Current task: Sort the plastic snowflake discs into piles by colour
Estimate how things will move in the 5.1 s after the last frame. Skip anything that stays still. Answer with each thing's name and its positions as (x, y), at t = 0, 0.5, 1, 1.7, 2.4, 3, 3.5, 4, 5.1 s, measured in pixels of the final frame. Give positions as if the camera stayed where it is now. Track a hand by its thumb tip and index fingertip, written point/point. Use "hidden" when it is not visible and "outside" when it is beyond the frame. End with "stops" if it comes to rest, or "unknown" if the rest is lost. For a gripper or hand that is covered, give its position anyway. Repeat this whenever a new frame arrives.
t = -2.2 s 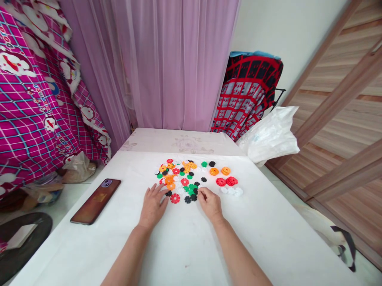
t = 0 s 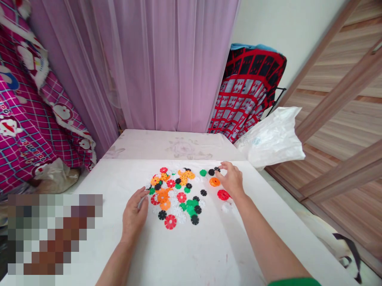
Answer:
black snowflake disc: (195, 219) (195, 219) (195, 219) (196, 219) (214, 169) (212, 170) hidden hidden hidden
right hand: (217, 172)/(220, 165) (213, 171)/(214, 165) (216, 197)/(213, 197) (198, 224)/(196, 215) (214, 171)/(215, 164) (215, 173)/(211, 173) (207, 185)/(203, 184) (207, 184)/(202, 182) (200, 212)/(198, 208)

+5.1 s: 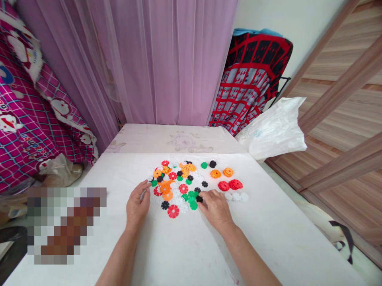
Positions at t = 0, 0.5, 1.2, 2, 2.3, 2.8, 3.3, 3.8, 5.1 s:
black snowflake disc: (199, 199) (216, 167) (213, 164) hidden hidden hidden hidden hidden hidden
black snowflake disc: (190, 178) (190, 178) (190, 178) (190, 178) (190, 178) (190, 178) (190, 178) (190, 181) (215, 161)
right hand: (201, 202)/(199, 198) (216, 171)/(217, 164) (219, 162)/(215, 161) (206, 166)/(208, 169) (212, 166)/(212, 167) (201, 181)/(197, 182) (194, 180)/(188, 176) (193, 184)/(189, 179) (216, 162)/(215, 160)

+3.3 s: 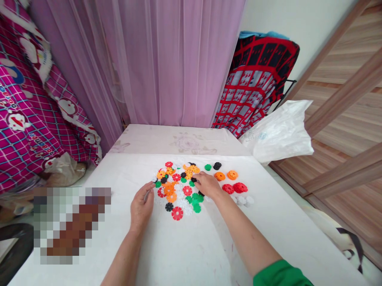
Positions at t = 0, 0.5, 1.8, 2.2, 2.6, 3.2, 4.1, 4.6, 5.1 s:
black snowflake disc: (194, 180) (194, 183) (218, 163) (217, 165) hidden hidden hidden hidden hidden
black snowflake disc: (183, 175) (183, 175) (183, 175) (183, 175) (183, 175) (191, 167) (218, 162) (218, 165) hidden
right hand: (197, 182)/(192, 178) (197, 186)/(193, 181) (219, 164)/(219, 162) (222, 163)/(219, 162) (187, 177)/(185, 173) (191, 171)/(192, 167) (219, 164)/(219, 162) (216, 181)/(212, 181) (208, 190)/(206, 180)

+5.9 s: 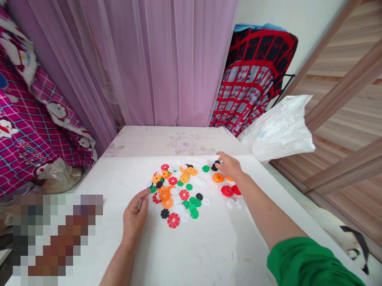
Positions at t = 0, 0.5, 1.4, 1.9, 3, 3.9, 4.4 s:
black snowflake disc: (199, 196) (199, 196) (200, 198) (200, 196) (223, 163) hidden hidden
right hand: (218, 164)/(216, 154) (218, 163)/(217, 155) (204, 202)/(194, 196) (199, 199)/(197, 190) (222, 164)/(227, 153) (212, 162)/(208, 160) (185, 169)/(184, 167)

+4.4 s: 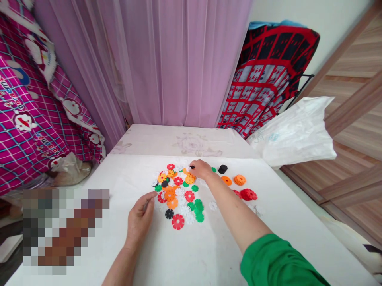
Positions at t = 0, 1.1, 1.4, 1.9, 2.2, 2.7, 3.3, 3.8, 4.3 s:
black snowflake disc: (193, 167) (194, 178) (196, 180) (228, 164) (225, 165) hidden hidden hidden hidden
black snowflake disc: hidden (189, 175) (189, 175) (189, 175) (189, 175) (189, 175) (189, 175) (222, 166) (225, 166)
right hand: (191, 170)/(190, 167) (196, 180)/(194, 178) (195, 182)/(195, 180) (229, 165)/(229, 158) (227, 167)/(226, 159) (222, 164)/(218, 161) (191, 177)/(187, 169) (221, 167)/(220, 159) (227, 166)/(226, 158)

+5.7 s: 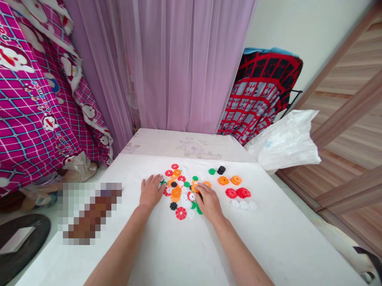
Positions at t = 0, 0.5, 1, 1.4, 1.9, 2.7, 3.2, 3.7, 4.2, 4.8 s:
black snowflake disc: (174, 206) (174, 206) (174, 206) (174, 206) (174, 206) (174, 209) (223, 168) (222, 168) (223, 167) hidden
left hand: (164, 184)/(164, 177) (160, 190)/(163, 186) (156, 199)/(159, 193) (155, 196)/(156, 194) (149, 193)/(151, 188) (150, 195)/(154, 192) stops
right hand: (197, 193)/(193, 189) (206, 194)/(202, 188) (203, 198)/(200, 194) (201, 203)/(197, 198) (190, 208)/(186, 206) (173, 209)/(173, 204) (225, 169)/(229, 163) (223, 168)/(225, 162) (208, 184)/(204, 184) (191, 187)/(189, 184)

